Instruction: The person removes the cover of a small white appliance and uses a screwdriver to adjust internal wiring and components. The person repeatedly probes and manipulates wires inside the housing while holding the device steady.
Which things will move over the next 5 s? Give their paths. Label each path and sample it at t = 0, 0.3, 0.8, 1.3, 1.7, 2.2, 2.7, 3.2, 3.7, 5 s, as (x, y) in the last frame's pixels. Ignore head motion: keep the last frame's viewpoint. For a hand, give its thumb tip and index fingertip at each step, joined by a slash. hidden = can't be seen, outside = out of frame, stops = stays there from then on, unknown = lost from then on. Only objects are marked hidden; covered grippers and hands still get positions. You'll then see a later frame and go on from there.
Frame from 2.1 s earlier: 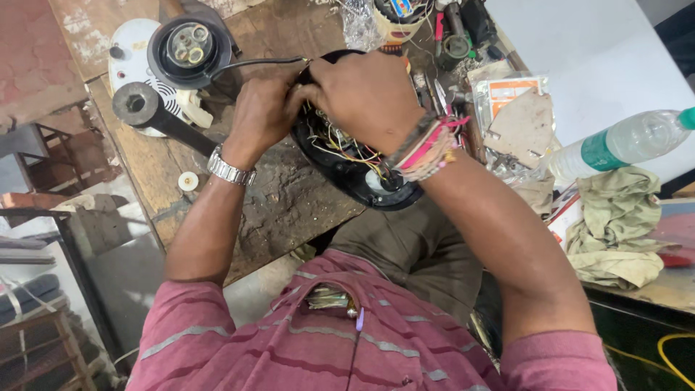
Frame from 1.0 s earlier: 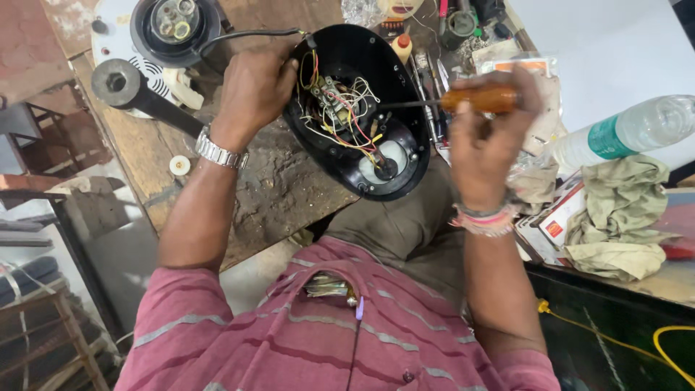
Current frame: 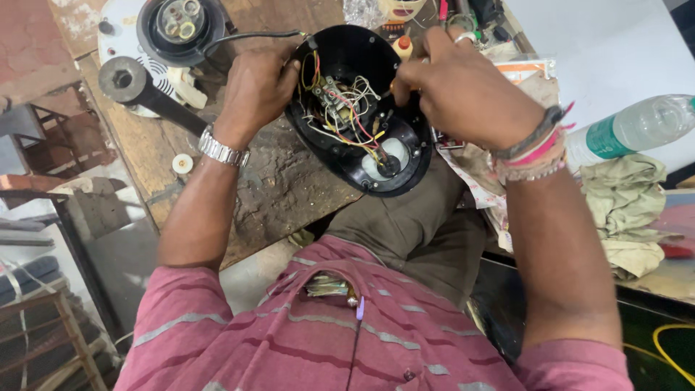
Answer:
black appliance housing with motor: (358, 111) (359, 112) (357, 114) (362, 118) (359, 113) (353, 117) (359, 113) (357, 111) (357, 111) (354, 84)
orange-handled screwdriver: (395, 89) (396, 78) (399, 81) (405, 85) (406, 87) (408, 82) (458, 103) (366, 141) (367, 143) hidden
left hand: (296, 63)/(300, 46) (297, 64)/(301, 44) (295, 64)/(298, 47) (299, 73)/(302, 55) (288, 72)/(290, 51) (287, 77)/(288, 58) (292, 69)/(295, 47) (298, 67)/(300, 52) (296, 65)/(297, 54) (295, 58)/(296, 41)
right hand: (399, 86)/(416, 50) (398, 63)/(395, 41) (392, 84)/(393, 59) (398, 73)/(414, 55) (401, 95)/(400, 61) (408, 85)/(408, 41) (452, 106)/(521, 77) (355, 146)/(371, 115) (358, 150)/(372, 123) (331, 152)/(319, 126)

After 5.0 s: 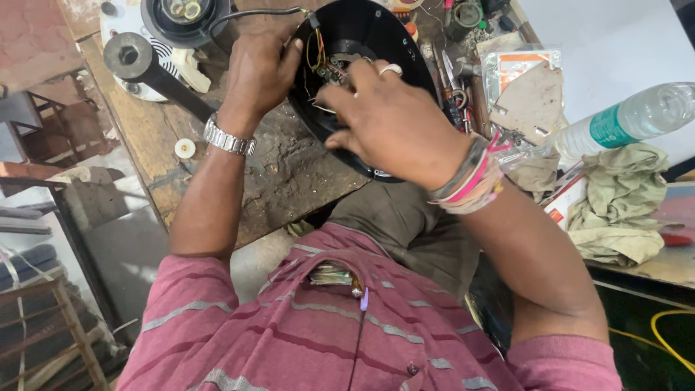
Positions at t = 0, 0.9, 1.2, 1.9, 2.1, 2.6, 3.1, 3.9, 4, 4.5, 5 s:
black appliance housing with motor: (361, 71) (367, 84) (368, 76) (374, 65) stops
orange-handled screwdriver: hidden (513, 150) (456, 120) (413, 134) stops
white wire with yellow sleeve: hidden hidden hidden hidden hidden (349, 103) (327, 85) (329, 68) (312, 65) (367, 78) (274, 89)
left hand: (300, 41)/(302, 24) (286, 52)/(284, 28) (286, 90)/(270, 60) (303, 86)/(274, 50) (304, 84)/(284, 51) (340, 108)/(364, 79) (316, 100)/(318, 83) (328, 57)/(319, 57) (315, 42)/(312, 46) (375, 52)/(372, 48) (225, 89)/(224, 94)
right hand: (338, 137)/(327, 109) (509, 179)/(521, 156) (450, 148)/(463, 130) (406, 136)/(422, 117) (407, 137)/(421, 120) (412, 137)/(419, 126) (411, 135)/(419, 132) stops

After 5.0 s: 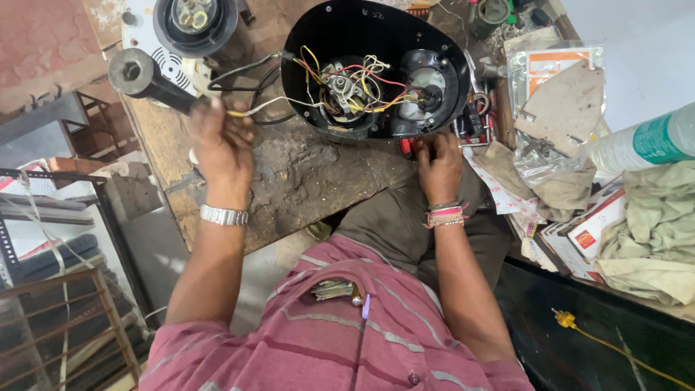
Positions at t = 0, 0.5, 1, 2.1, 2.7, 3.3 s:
left hand: (226, 102)/(226, 106) (254, 134)/(276, 152) (418, 75)/(414, 58) (425, 95)/(415, 90) (415, 43)/(401, 38) (410, 107)/(420, 96)
right hand: (423, 146)/(429, 143) (429, 142)/(436, 134) (436, 141)/(442, 130) (469, 89)/(467, 65) stops

